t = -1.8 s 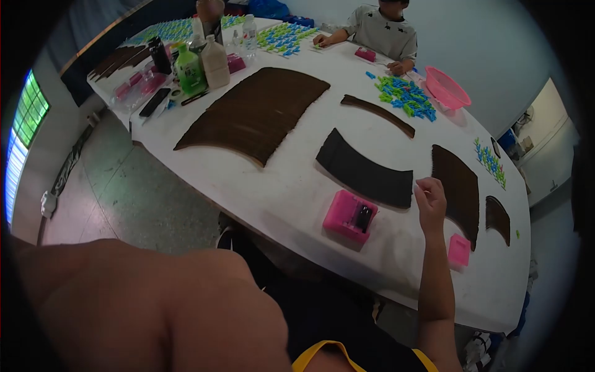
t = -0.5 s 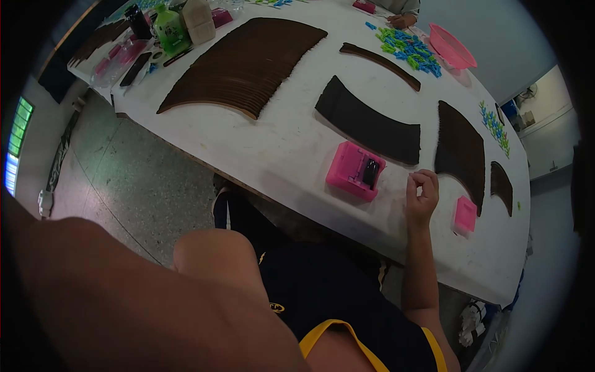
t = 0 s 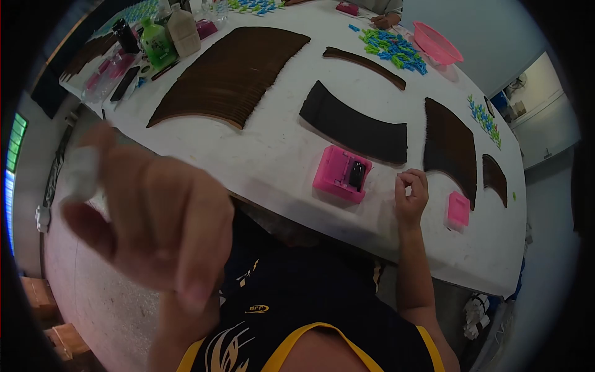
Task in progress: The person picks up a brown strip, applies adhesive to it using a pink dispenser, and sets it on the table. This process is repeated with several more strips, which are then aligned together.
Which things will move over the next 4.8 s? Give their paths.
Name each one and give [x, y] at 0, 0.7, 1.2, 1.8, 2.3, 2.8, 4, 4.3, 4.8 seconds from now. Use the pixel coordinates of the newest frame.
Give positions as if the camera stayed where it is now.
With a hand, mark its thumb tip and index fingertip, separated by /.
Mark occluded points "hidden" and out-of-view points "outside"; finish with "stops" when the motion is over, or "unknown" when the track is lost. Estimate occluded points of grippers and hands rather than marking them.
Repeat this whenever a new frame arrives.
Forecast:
small blue plastic clip: [141, 82] [141, 82] [141, 82] [141, 82] [141, 82] [141, 82] [298, 162] [313, 161] [317, 163]
left hand: [61, 182]/[91, 217] [265, 140]/[265, 159] [312, 152]/[305, 164] [315, 166]/[311, 160] [254, 134]/[253, 130] [145, 96]/[141, 91] [290, 161]/[281, 162] [307, 157]/[301, 155] [313, 154]/[310, 152]
right hand: [400, 179]/[402, 177] [398, 165]/[401, 160] [376, 187]/[383, 161] [353, 204]/[374, 157] stops

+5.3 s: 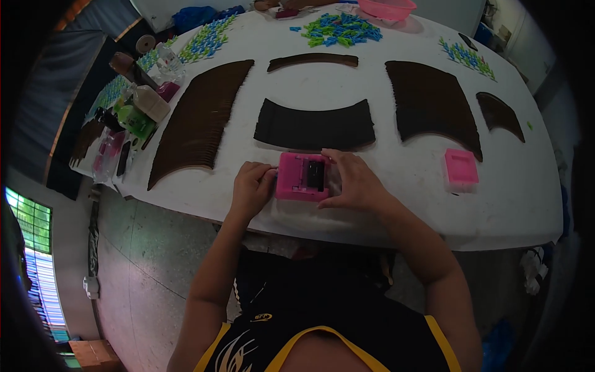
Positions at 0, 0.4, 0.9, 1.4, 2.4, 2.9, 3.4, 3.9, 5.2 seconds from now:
thin brown strip: hidden hidden hidden [308, 151] [255, 108] [256, 104] [243, 125] [246, 156] [344, 171]
left hand: [273, 171]/[272, 168] [272, 173]/[270, 165] [268, 173]/[266, 169] [268, 159]/[267, 153] [288, 152]/[293, 155] [282, 153]/[289, 157] [281, 158]/[287, 159] [294, 173]/[304, 168] [297, 172]/[310, 168]
right hand: [321, 209]/[328, 150] [323, 208]/[327, 150] [355, 150]/[356, 146] [354, 143]/[355, 141] [315, 167]/[312, 160] [312, 167]/[312, 160] [318, 167]/[313, 160] [338, 171]/[329, 169] [426, 183]/[421, 177]

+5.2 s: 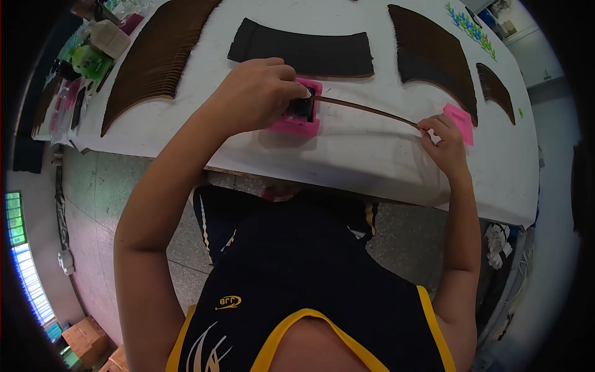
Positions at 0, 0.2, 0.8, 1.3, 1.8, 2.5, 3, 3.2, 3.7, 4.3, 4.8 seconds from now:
thin brown strip: [339, 102] [345, 103] [392, 91] [401, 78] [331, 73] [308, 6] outside outside outside stops
left hand: [283, 97]/[300, 93] [284, 97]/[300, 93] [314, 93]/[327, 87] [322, 84]/[328, 75] [201, 95]/[206, 83] [178, 32]/[185, 27] outside outside [255, 2]/outside [297, 9]/[282, 1] [296, 6]/outside
right hand: [426, 133]/[423, 125] [427, 133]/[423, 126] [478, 109]/[474, 99] [491, 89]/[490, 84] [479, 145]/[465, 129] [434, 69]/[434, 61] [387, 3]/[388, 3] [373, 1]/[373, 2] [356, 13]/[359, 12] [355, 13]/[358, 12] [352, 9]/[356, 9]

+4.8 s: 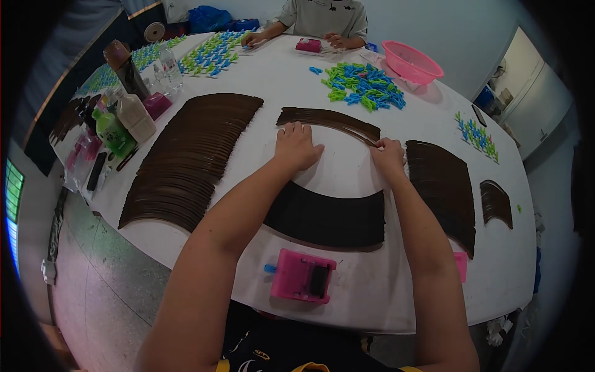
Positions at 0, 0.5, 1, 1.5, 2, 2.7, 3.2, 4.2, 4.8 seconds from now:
thin brown strip: hidden hidden hidden hidden hidden hidden [322, 248] [246, 231] [280, 206]
left hand: [320, 148]/[303, 132] [320, 147]/[305, 133] [336, 152]/[329, 138] [336, 151]/[327, 133] [308, 149]/[291, 136] [305, 151]/[288, 133] [299, 178]/[294, 170] [299, 276]/[308, 273] [302, 274]/[301, 278]
right hand: [372, 149]/[375, 147] [371, 149]/[376, 145] [359, 164]/[371, 151] [359, 162]/[373, 148] [361, 166]/[375, 150] [369, 252]/[371, 243] [372, 249]/[374, 248] [343, 283]/[343, 278] [322, 279]/[322, 271]

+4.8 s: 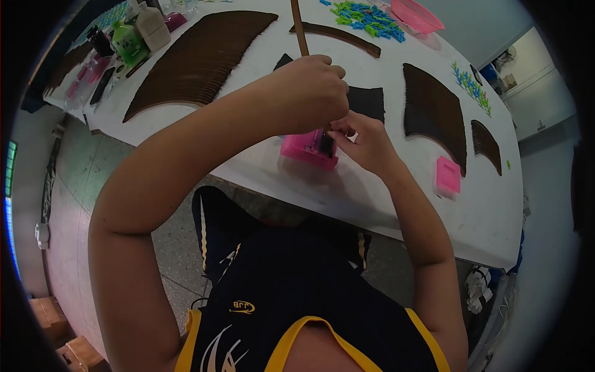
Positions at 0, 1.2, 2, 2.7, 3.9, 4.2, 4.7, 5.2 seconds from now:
thin brown strip: [304, 51] [259, 99] [262, 107] [352, 147] [405, 133] [383, 137] [368, 107] [371, 95]
left hand: [319, 110]/[318, 113] [301, 130]/[313, 128] [311, 137]/[321, 135] [313, 140]/[325, 137] [351, 130]/[355, 124] [321, 118]/[330, 108] [282, 101]/[287, 92] [276, 90]/[283, 81]
right hand: [333, 133]/[333, 125] [349, 142]/[341, 137] [360, 149]/[352, 144] [420, 181]/[419, 175] [473, 143]/[473, 138] [451, 169]/[451, 164] [458, 173]/[449, 152] [454, 154]/[459, 133]

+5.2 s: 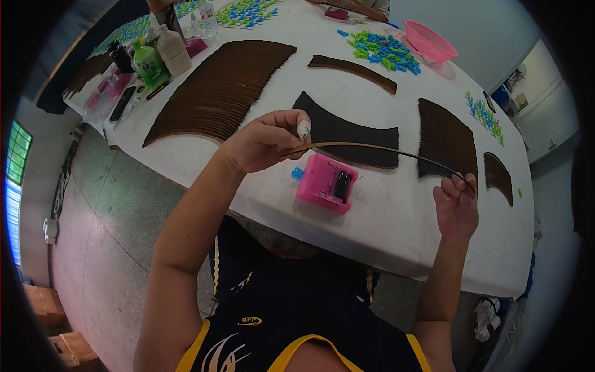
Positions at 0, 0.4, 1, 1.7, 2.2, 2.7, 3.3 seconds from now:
thin brown strip: [386, 149] [385, 177] [388, 193] [382, 194] [382, 196] [397, 196] [393, 184]
left hand: [294, 142]/[301, 133] [311, 155]/[319, 144] [337, 173]/[344, 172] [331, 179]/[342, 179] [333, 179]/[342, 179] [356, 175]/[360, 173] [335, 151]/[348, 147]
right hand: [463, 201]/[469, 180] [469, 215]/[465, 213] [442, 225]/[442, 222] [437, 222]/[436, 220] [434, 223]/[434, 221] [448, 226]/[448, 222] [450, 236]/[453, 232]

